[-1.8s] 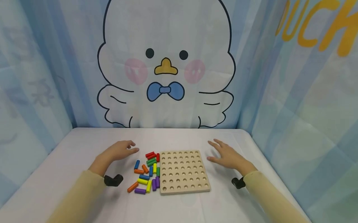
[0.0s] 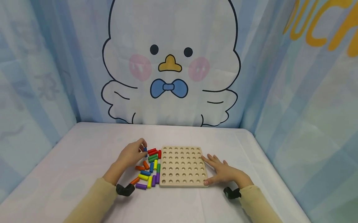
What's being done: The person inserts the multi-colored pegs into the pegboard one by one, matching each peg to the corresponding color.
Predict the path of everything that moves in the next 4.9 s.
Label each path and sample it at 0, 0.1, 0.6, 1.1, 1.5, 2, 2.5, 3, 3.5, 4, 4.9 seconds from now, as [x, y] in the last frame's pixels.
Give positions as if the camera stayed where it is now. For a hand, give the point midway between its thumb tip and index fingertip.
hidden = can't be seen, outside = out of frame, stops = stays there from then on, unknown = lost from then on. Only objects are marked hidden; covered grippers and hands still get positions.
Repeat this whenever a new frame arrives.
blue peg: [145, 152] [147, 150] [158, 148] [162, 145] stops
left hand: [149, 150] [150, 149] [158, 145] [163, 143] [165, 143] [165, 144] [165, 145] [163, 146] [159, 157] [155, 169] [154, 168]

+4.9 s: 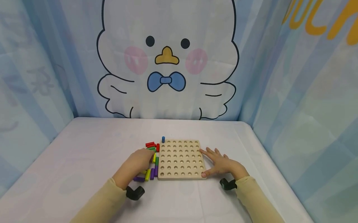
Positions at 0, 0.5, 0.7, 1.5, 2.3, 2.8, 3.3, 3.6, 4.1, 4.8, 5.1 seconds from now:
blue peg: hidden [151, 159] [152, 157] [164, 145] [168, 139] stops
left hand: [153, 162] [154, 161] [155, 158] [164, 142] [168, 137] [169, 138] [169, 139] [169, 140] [162, 146] [153, 153] [153, 153]

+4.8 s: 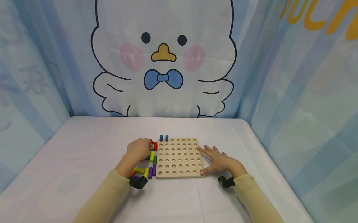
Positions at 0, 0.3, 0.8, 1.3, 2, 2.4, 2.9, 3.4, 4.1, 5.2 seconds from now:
blue peg: [148, 158] [148, 158] [148, 158] [150, 151] [154, 142] [160, 137] [164, 135] [170, 135] [171, 138] [172, 137]
left hand: [150, 152] [151, 152] [151, 152] [154, 149] [158, 142] [163, 138] [166, 134] [171, 134] stops

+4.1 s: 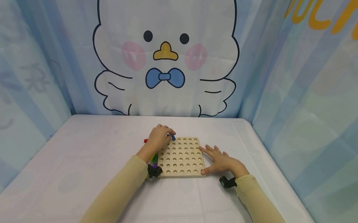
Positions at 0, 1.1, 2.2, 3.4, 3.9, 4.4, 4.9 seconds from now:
orange peg: hidden hidden [137, 157] [142, 148] [147, 141] [155, 141] [160, 142]
left hand: [174, 135] [174, 134] [145, 149] [146, 150] [150, 143] [157, 139] [161, 139]

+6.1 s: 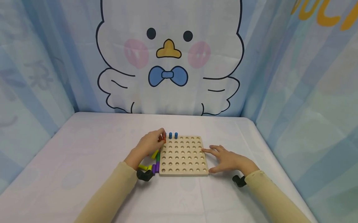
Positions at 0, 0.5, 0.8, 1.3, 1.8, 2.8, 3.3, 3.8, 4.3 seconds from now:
orange peg: hidden [133, 172] [133, 172] [133, 172] [133, 173] [157, 143] [166, 137] [169, 139] [170, 140]
left hand: [166, 140] [160, 141] [151, 151] [141, 168] [141, 170] [160, 146] [168, 136] [171, 136] [172, 137]

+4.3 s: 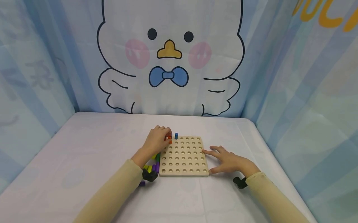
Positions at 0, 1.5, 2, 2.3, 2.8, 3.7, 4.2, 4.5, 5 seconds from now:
orange peg: hidden hidden hidden hidden hidden [162, 141] [175, 139] stops
left hand: [172, 138] [153, 151] [152, 155] [150, 157] [151, 152] [165, 140] [175, 135] [176, 135] [178, 137]

